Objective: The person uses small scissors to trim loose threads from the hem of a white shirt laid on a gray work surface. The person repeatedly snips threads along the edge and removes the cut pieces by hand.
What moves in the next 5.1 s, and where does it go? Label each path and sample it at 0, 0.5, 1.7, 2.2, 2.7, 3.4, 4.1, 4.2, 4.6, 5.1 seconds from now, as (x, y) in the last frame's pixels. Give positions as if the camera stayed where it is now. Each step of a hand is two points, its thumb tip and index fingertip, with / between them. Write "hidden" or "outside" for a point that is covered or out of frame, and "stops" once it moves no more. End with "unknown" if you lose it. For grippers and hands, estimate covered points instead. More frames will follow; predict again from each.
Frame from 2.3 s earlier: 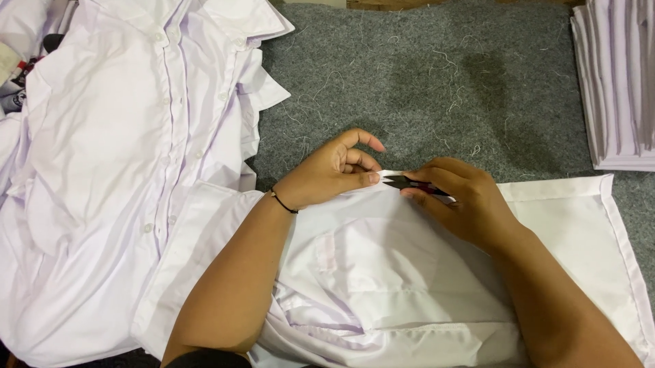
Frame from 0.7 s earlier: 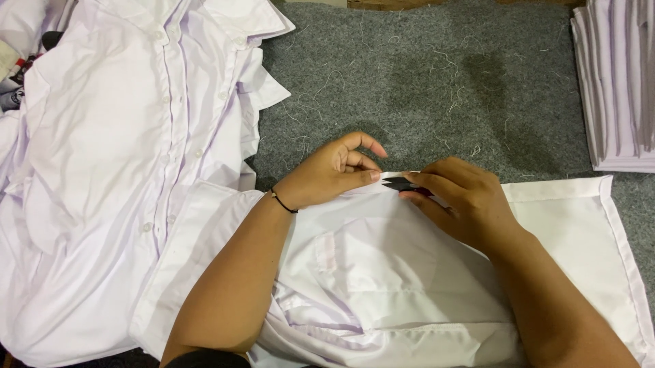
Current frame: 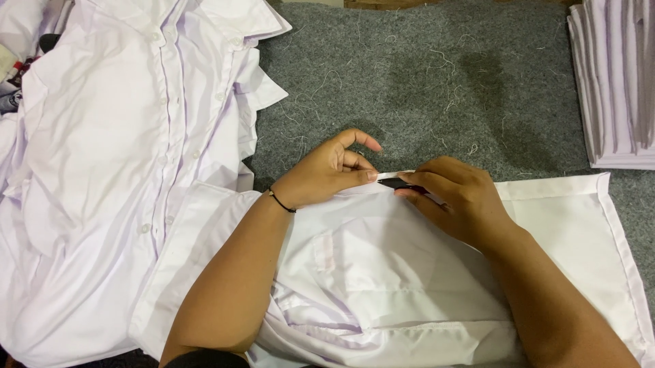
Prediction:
small black thread snips: (407, 186) (422, 165) hidden (386, 185) stops
white shirt: (399, 273) (402, 276) (415, 273) (409, 271) stops
left hand: (373, 180)/(377, 149) (373, 172)/(378, 150) (362, 178)/(363, 167) (360, 180)/(363, 173) (362, 175)/(363, 172) (362, 174)/(363, 173) (362, 174)/(367, 169) stops
right hand: (402, 188)/(405, 179) (414, 165)/(412, 150) (449, 155)/(445, 161) (398, 180)/(398, 202) stops

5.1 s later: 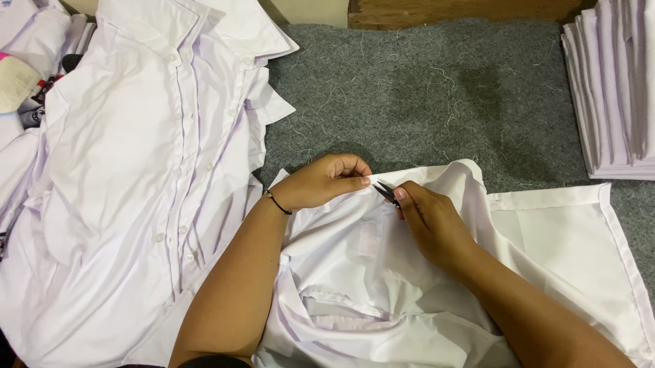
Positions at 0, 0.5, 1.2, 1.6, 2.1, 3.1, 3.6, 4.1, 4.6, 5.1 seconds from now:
small black thread snips: (391, 195) (390, 196) (391, 195) (390, 194) (392, 194) (404, 213) (402, 215) (400, 214) (421, 202) (411, 199)
left hand: (367, 181)/(373, 181) (368, 185)/(373, 182) (366, 177)/(371, 178) (367, 180)/(371, 181) (365, 180)/(372, 180) (371, 194)/(374, 185) stops
right hand: (402, 190)/(400, 213) (403, 189)/(399, 212) (403, 186)/(396, 208) (403, 187)/(395, 207) (403, 185)/(397, 209) (400, 189)/(388, 213) (395, 190)/(384, 218) (394, 189)/(384, 216) (419, 175)/(406, 198) (416, 177)/(394, 202)

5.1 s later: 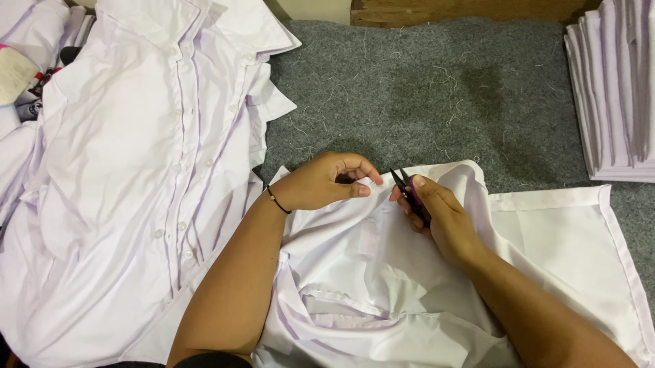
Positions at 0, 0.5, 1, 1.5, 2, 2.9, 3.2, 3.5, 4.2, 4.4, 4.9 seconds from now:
small black thread snips: (412, 198) (398, 189) (401, 200) (396, 200) (394, 200) (392, 199) (392, 200) (394, 200) (395, 200) (396, 201) (402, 200)
left hand: (371, 192)/(377, 182) (368, 188)/(367, 180) (362, 195)/(361, 171) (365, 198)/(364, 172) stops
right hand: (418, 176)/(395, 201) (408, 185)/(390, 202) (393, 202)/(393, 191) (387, 204)/(391, 186) (389, 203)/(386, 191) (386, 202)/(385, 190) (386, 203)/(384, 193) (388, 202)/(386, 194) (389, 202)/(387, 192) (390, 203)/(388, 193) (393, 201)/(393, 189)

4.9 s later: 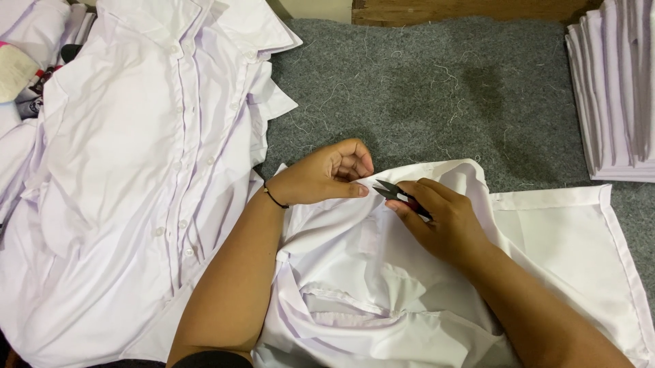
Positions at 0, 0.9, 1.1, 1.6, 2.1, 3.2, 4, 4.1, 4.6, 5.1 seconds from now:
small black thread snips: (403, 198) (410, 186) (418, 178) (419, 175) (418, 175) (422, 168) (419, 169) stops
left hand: (368, 192)/(369, 168) (376, 184)/(379, 166) (370, 168)/(378, 163) (382, 184)/(387, 159) (362, 145)/(366, 143) (368, 164)/(370, 162) (377, 182)/(379, 176) (376, 178)/(376, 176) (378, 169)/(376, 167) (371, 182)/(377, 159)
right hand: (394, 200)/(394, 187) (404, 186)/(398, 186) (412, 179)/(405, 176) (420, 178)/(410, 175) (418, 177)/(406, 173) (424, 172)/(414, 174) (421, 174)/(411, 175) (420, 174)/(411, 175) (417, 168)/(407, 171) (419, 167)/(404, 171)

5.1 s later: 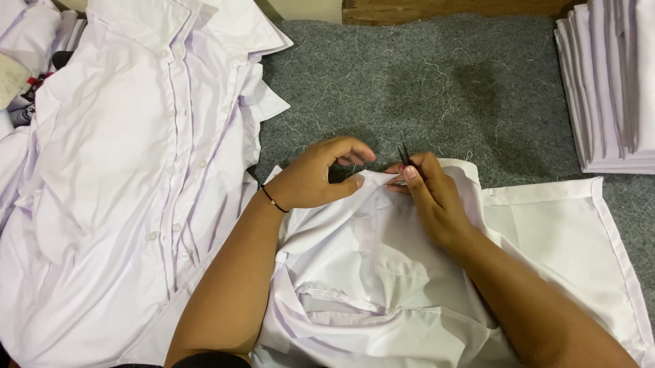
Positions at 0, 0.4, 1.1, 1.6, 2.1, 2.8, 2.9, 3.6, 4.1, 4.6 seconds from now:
small black thread snips: (407, 163) (405, 163) (418, 172) (404, 182) (401, 182) (397, 184) (397, 184) (403, 186) (406, 182) (411, 174)
left hand: (362, 180)/(368, 157) (366, 176)/(366, 173) (361, 189)/(369, 169) (365, 188)/(373, 167) (364, 191)/(372, 170) (366, 190)/(376, 170) (366, 189)/(374, 170) (365, 190)/(375, 172) (367, 188)/(375, 167) (369, 175)/(370, 173)
right hand: (410, 164)/(396, 168) (407, 165)/(396, 169) (402, 169)/(403, 153) (397, 186)/(398, 170) (395, 188)/(396, 176) (393, 187)/(392, 180) (393, 188)/(392, 181) (392, 187)/(391, 178) (393, 188)/(393, 170) (399, 169)/(399, 158)

